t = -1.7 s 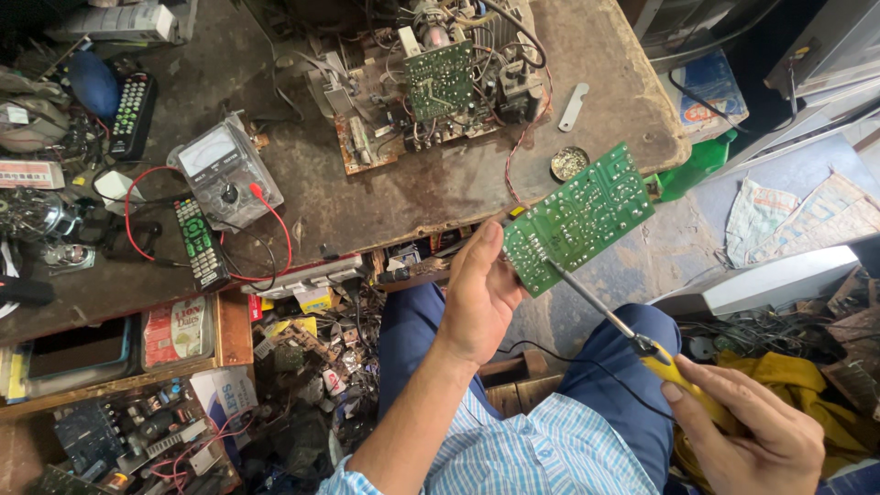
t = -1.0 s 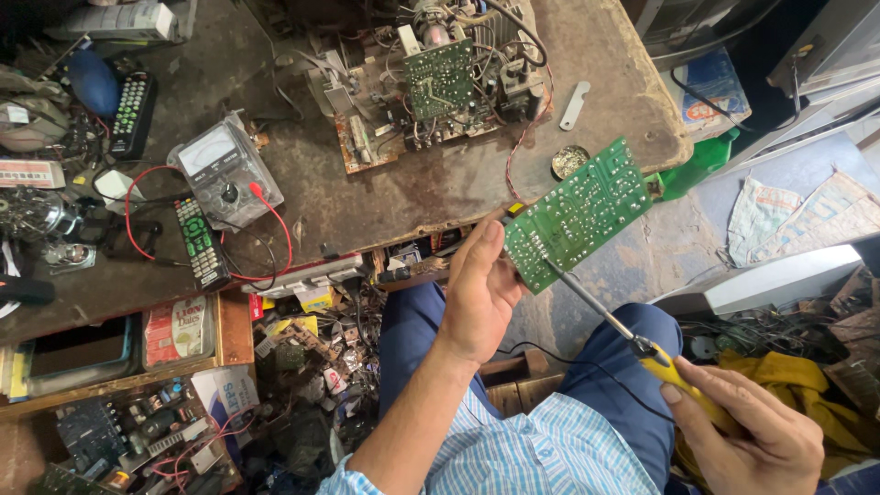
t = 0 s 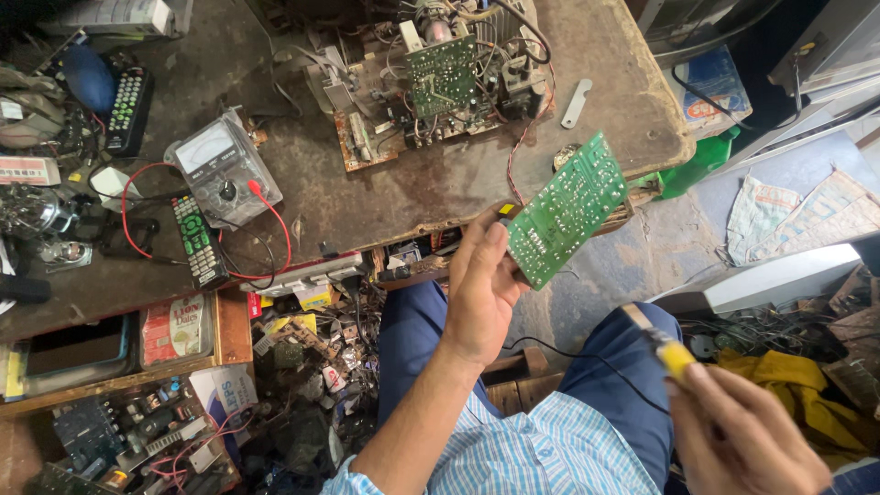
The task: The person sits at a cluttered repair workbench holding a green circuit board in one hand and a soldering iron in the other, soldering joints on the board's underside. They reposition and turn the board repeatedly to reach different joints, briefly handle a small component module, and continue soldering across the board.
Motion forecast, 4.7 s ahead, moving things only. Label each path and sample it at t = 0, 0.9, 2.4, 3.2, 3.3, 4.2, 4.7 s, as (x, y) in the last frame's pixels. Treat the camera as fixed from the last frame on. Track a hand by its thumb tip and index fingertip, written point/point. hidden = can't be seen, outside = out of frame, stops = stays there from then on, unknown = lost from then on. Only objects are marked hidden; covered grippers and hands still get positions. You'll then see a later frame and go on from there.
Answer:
green circuit board: (567, 212) (445, 298) (578, 293) (566, 284) stops
yellow-handled soldering iron: (665, 349) (622, 198) (713, 308) (651, 355) (651, 355) (657, 354) (663, 355)
left hand: (492, 228)/(519, 204) (367, 275)/(415, 273) (516, 233)/(548, 253) (511, 236)/(535, 233) (512, 239)/(534, 234) (523, 243)/(532, 232) (539, 249)/(532, 233)
right hand: (673, 387)/(697, 364) (636, 216)/(639, 194) (683, 349)/(717, 309) (670, 392)/(690, 360) (670, 394)/(688, 362) (670, 388)/(697, 358) (677, 395)/(695, 363)

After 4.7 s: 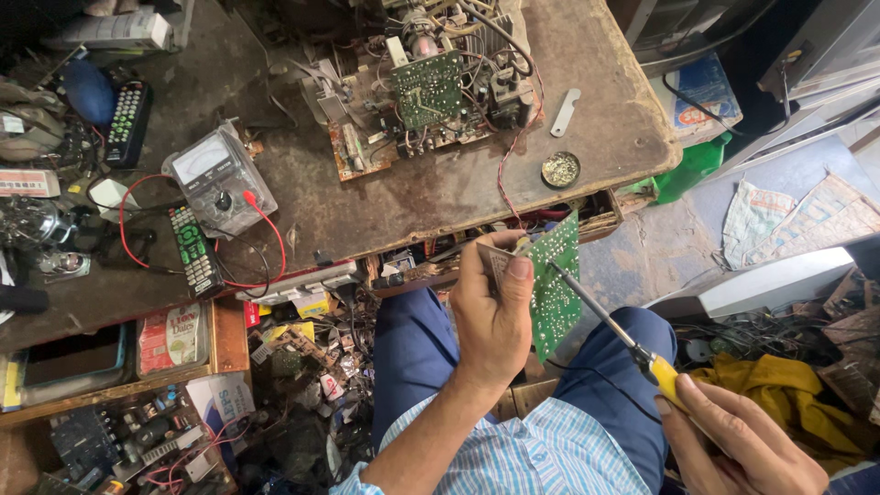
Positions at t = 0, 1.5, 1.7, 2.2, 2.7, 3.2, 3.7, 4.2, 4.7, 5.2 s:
yellow-handled soldering iron: (649, 363) (641, 365) (632, 364) (623, 364) (631, 360) (650, 364) (645, 357) (644, 358) (632, 363) (648, 361)
left hand: (524, 259)/(519, 242) (513, 256)/(514, 240) (508, 254)/(512, 239) (506, 258)/(512, 242) (484, 247)/(503, 265) (470, 242)/(506, 256) (482, 247)/(500, 271) (490, 252)/(508, 266) (494, 258)/(516, 253) (505, 258)/(520, 251)
right hand: (663, 402)/(680, 371) (660, 406)/(683, 374) (652, 404)/(665, 370) (647, 406)/(646, 374) (653, 403)/(662, 367) (675, 408)/(689, 376) (667, 401)/(686, 369) (663, 401)/(682, 367) (653, 409)/(659, 373) (666, 407)/(687, 369)

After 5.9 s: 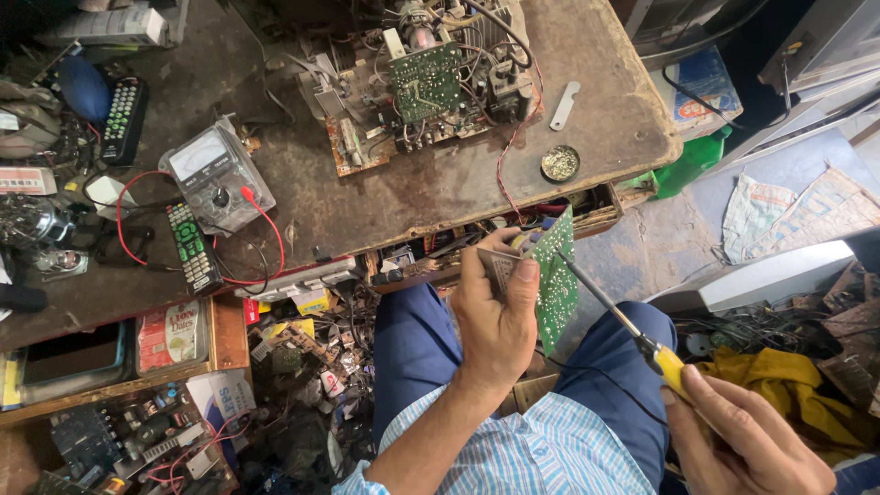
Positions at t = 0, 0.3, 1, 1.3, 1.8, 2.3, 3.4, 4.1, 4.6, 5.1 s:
green circuit board: (553, 282) (553, 282) (550, 285) (551, 287) (527, 291) (466, 362) (475, 346) (479, 353) (480, 358) (480, 346)
yellow-handled soldering iron: (655, 353) (653, 354) (636, 357) (628, 363) (704, 355) (627, 198) (656, 312) (656, 319) (657, 316) (674, 312)
left hand: (530, 262)/(517, 238) (525, 257)/(517, 238) (512, 256)/(515, 243) (516, 262)/(518, 244) (477, 237)/(503, 245) (443, 278)/(485, 310) (481, 282)/(489, 298) (498, 292)/(512, 296) (519, 312)/(522, 299) (533, 307)/(525, 284)
right hand: (667, 392)/(692, 363) (664, 390)/(689, 360) (656, 400)/(668, 367) (650, 407)/(652, 377) (725, 405)/(736, 367) (646, 223)/(652, 201) (698, 328)/(712, 303) (695, 331)/(697, 295) (697, 323)/(694, 293) (727, 325)/(725, 299)

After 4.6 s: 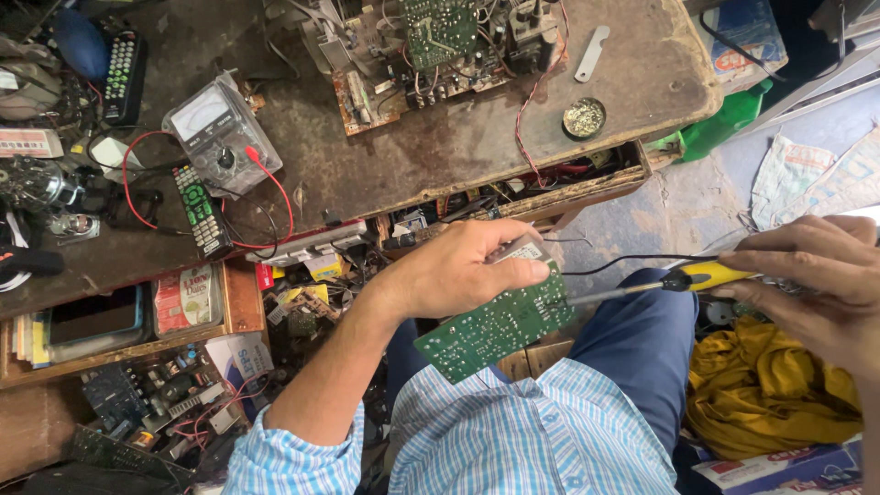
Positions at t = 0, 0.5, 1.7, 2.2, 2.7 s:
green circuit board: (498, 320) (497, 309) (569, 222) (596, 224) (600, 223)
yellow-handled soldering iron: (685, 279) (703, 275) (712, 267) (749, 196) (776, 97)
left hand: (539, 273)/(542, 260) (555, 268)/(545, 245) (532, 226)/(519, 208) (516, 236)/(531, 229) (494, 221)/(538, 217)
right hand: (729, 286)/(728, 254) (760, 288)/(761, 260) (670, 301)/(674, 283) (654, 246)/(686, 232) (667, 192)/(701, 163)

